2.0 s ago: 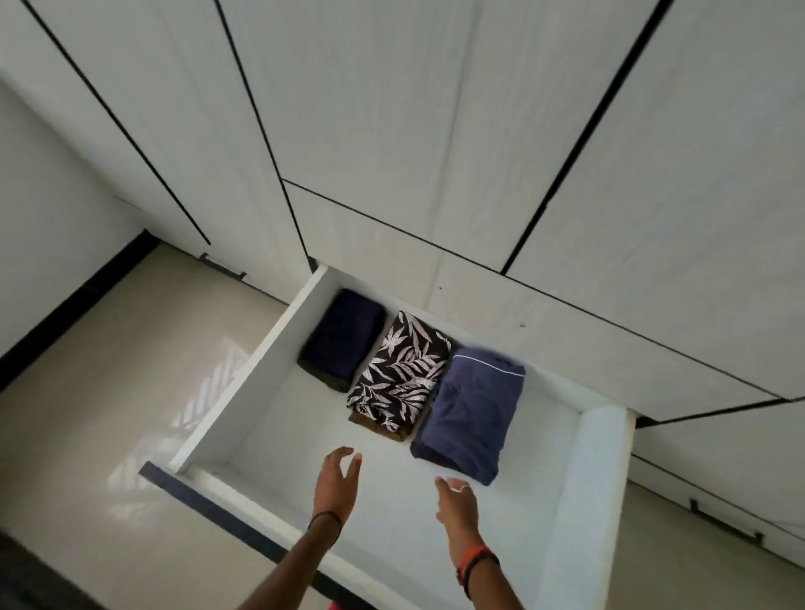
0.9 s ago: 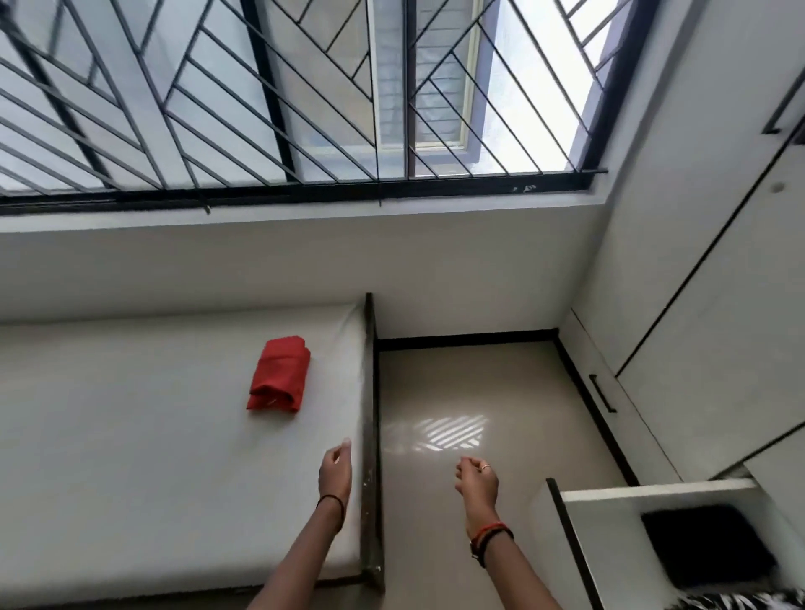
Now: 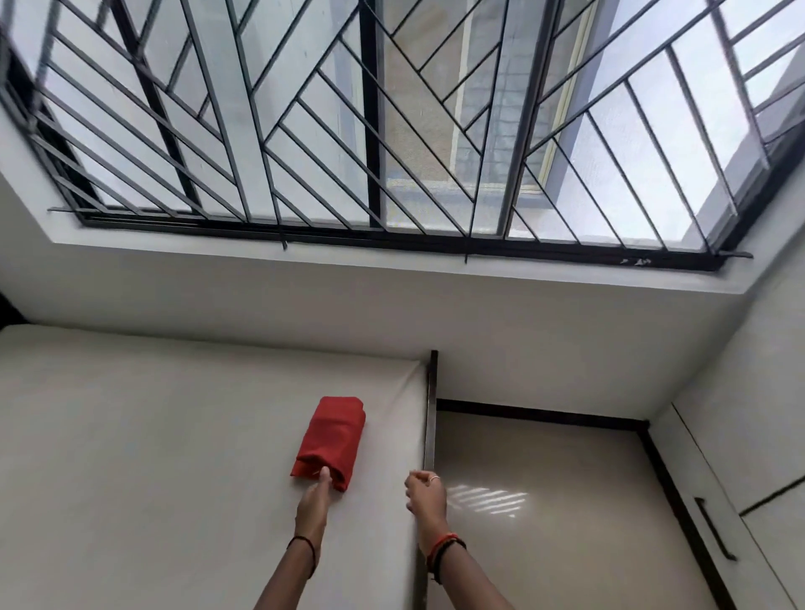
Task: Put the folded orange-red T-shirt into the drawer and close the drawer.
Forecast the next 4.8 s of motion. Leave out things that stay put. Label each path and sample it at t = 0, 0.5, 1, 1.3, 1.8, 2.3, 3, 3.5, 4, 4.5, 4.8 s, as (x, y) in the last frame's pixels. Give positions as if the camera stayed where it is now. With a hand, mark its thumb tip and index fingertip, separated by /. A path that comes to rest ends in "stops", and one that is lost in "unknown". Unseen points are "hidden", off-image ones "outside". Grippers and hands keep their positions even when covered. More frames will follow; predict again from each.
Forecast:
folded orange-red T-shirt: (331, 441) (331, 441) (331, 441) (331, 441) (344, 444) (334, 489) (406, 491) (491, 500) (560, 566) outside outside
left hand: (332, 467)/(334, 485) (312, 437)/(320, 451) (293, 408)/(283, 429) (312, 413)/(300, 422) (320, 412)/(323, 423) (321, 444)/(323, 458) (389, 439)/(391, 453) (484, 452)/(484, 461) (562, 514)/(556, 520) outside outside
right hand: (409, 486)/(407, 480) (385, 454)/(385, 448) (359, 429)/(368, 433) (344, 411)/(366, 425) (342, 420)/(344, 428) (336, 452)/(337, 471) (416, 452)/(412, 469) (523, 485)/(506, 487) (614, 580)/(587, 564) outside outside

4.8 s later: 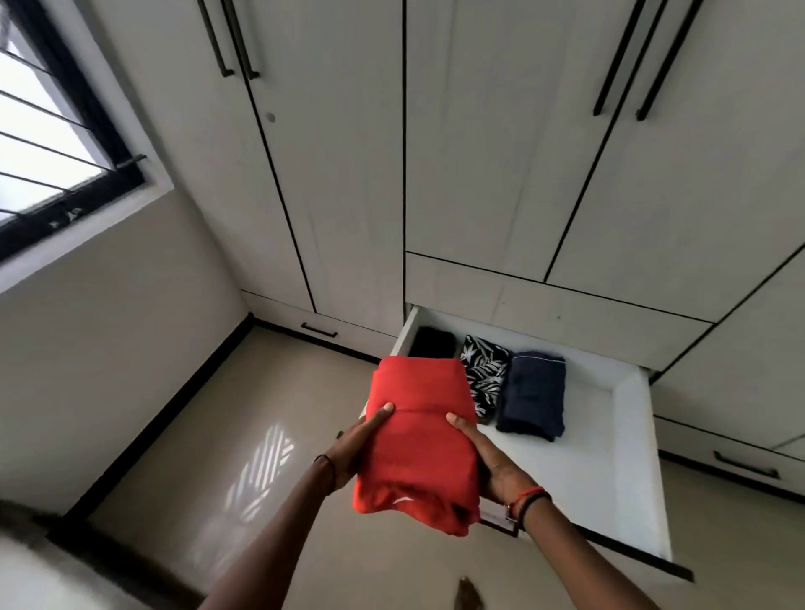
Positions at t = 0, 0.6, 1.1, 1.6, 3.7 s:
folded orange-red T-shirt: (419, 441) (500, 388) (553, 385) (614, 400) (611, 397)
left hand: (396, 406)/(398, 416) (483, 365)/(477, 382) (543, 365)/(536, 381) (598, 380)/(586, 395) (559, 428)/(562, 431)
right hand: (442, 419)/(434, 424) (523, 375)/(512, 390) (577, 381)/(568, 401) (629, 401)/(625, 411) (609, 435)/(610, 425)

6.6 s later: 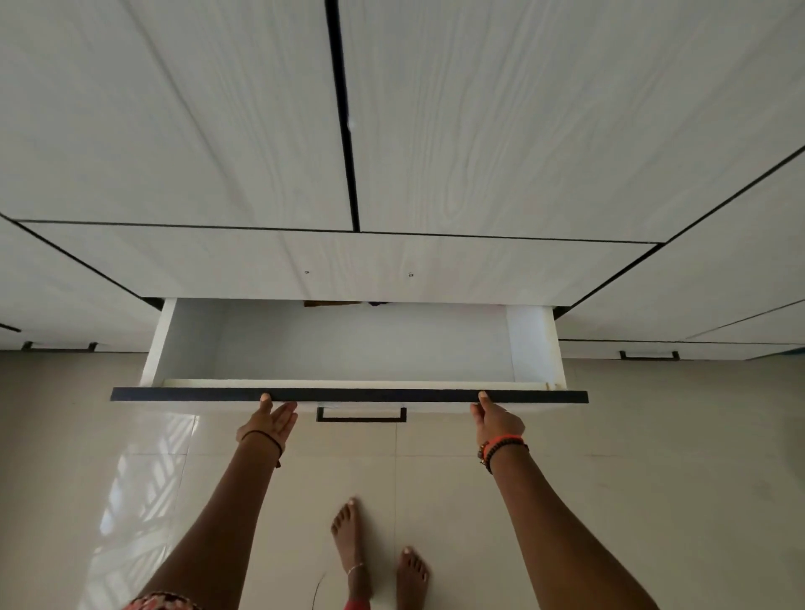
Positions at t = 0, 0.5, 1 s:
white drawer with black trim: (355, 355) (356, 320) (365, 310)
right hand: (485, 396)/(483, 403) (489, 327)/(491, 338) (519, 285)/(497, 307)

